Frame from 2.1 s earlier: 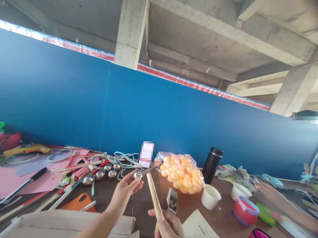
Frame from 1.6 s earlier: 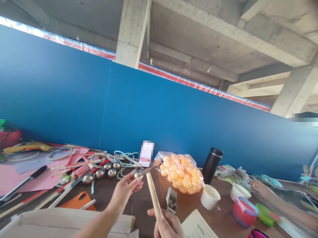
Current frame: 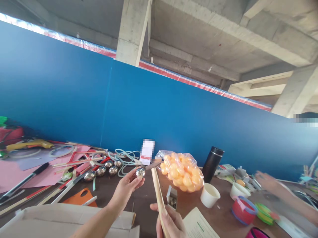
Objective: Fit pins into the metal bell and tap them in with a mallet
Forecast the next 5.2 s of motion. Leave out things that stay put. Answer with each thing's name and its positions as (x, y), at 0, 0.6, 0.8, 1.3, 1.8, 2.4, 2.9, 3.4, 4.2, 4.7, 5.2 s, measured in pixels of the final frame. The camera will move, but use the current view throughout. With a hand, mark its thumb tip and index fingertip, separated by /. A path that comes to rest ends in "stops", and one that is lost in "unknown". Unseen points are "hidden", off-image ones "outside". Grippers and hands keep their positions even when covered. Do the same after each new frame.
wooden-handled mallet: (158, 192) (158, 193) (155, 196) (155, 195) (154, 195) (158, 193) (156, 194) (158, 192) (157, 193) (154, 196) (153, 197)

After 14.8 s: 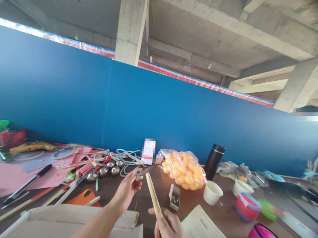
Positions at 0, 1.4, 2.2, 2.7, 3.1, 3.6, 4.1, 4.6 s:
wooden-handled mallet: (154, 197) (156, 203) (153, 219) stops
round silver metal bell: (139, 176) (133, 173) (139, 175) (156, 194) stops
left hand: (138, 172)/(141, 169) (132, 170)/(133, 167) (138, 173)/(139, 168) (157, 195)/(159, 186) stops
right hand: (159, 209)/(150, 213) (157, 216)/(156, 200) (182, 194)/(179, 195) (177, 198)/(176, 200) (177, 199)/(176, 201) stops

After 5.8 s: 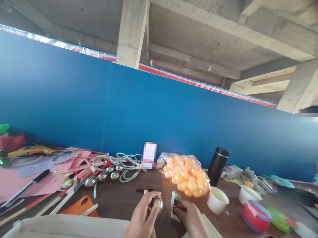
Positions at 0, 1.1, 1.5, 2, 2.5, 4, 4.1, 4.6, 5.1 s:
round silver metal bell: (158, 203) (158, 202) (157, 198) (158, 202) (159, 201) (163, 208) (163, 207) (158, 201) (128, 184)
left hand: (158, 202)/(161, 196) (158, 202)/(161, 195) (156, 195)/(158, 191) (155, 195)/(160, 193) (157, 197)/(160, 194) (164, 217)/(165, 198) (164, 216)/(164, 198) (160, 208)/(160, 193) (128, 185)/(130, 179)
right hand: (178, 209)/(176, 213) (181, 199)/(181, 207) (180, 197)/(180, 202) (175, 202)/(175, 201) (174, 202)/(174, 209) (176, 203)/(173, 202) (176, 202)/(173, 202) (175, 204)/(172, 203) (172, 205)/(170, 206)

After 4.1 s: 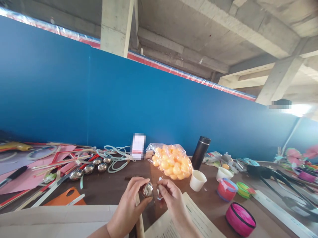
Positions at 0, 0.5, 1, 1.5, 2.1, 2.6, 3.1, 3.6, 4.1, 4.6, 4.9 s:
round silver metal bell: (148, 190) (143, 185) (116, 173) (110, 175) (103, 177) stops
round silver metal bell: (76, 175) (76, 175) (76, 175) (76, 175) (108, 178) (138, 181) (143, 186) stops
left hand: (148, 197)/(149, 182) (145, 190)/(145, 178) (115, 174)/(118, 169) (101, 173)/(99, 167) (82, 167)/(78, 165) (141, 186)/(140, 173) (143, 194)/(145, 179) (143, 191)/(143, 178) (142, 190)/(142, 177) (140, 192)/(146, 179) (141, 192)/(145, 179)
right hand: (159, 184)/(157, 185) (159, 186)/(157, 186) (156, 187)/(156, 189) (157, 188)/(156, 189) (157, 187)/(156, 189) (158, 186)/(156, 187) (156, 187)/(155, 186) (155, 189)/(154, 191) stops

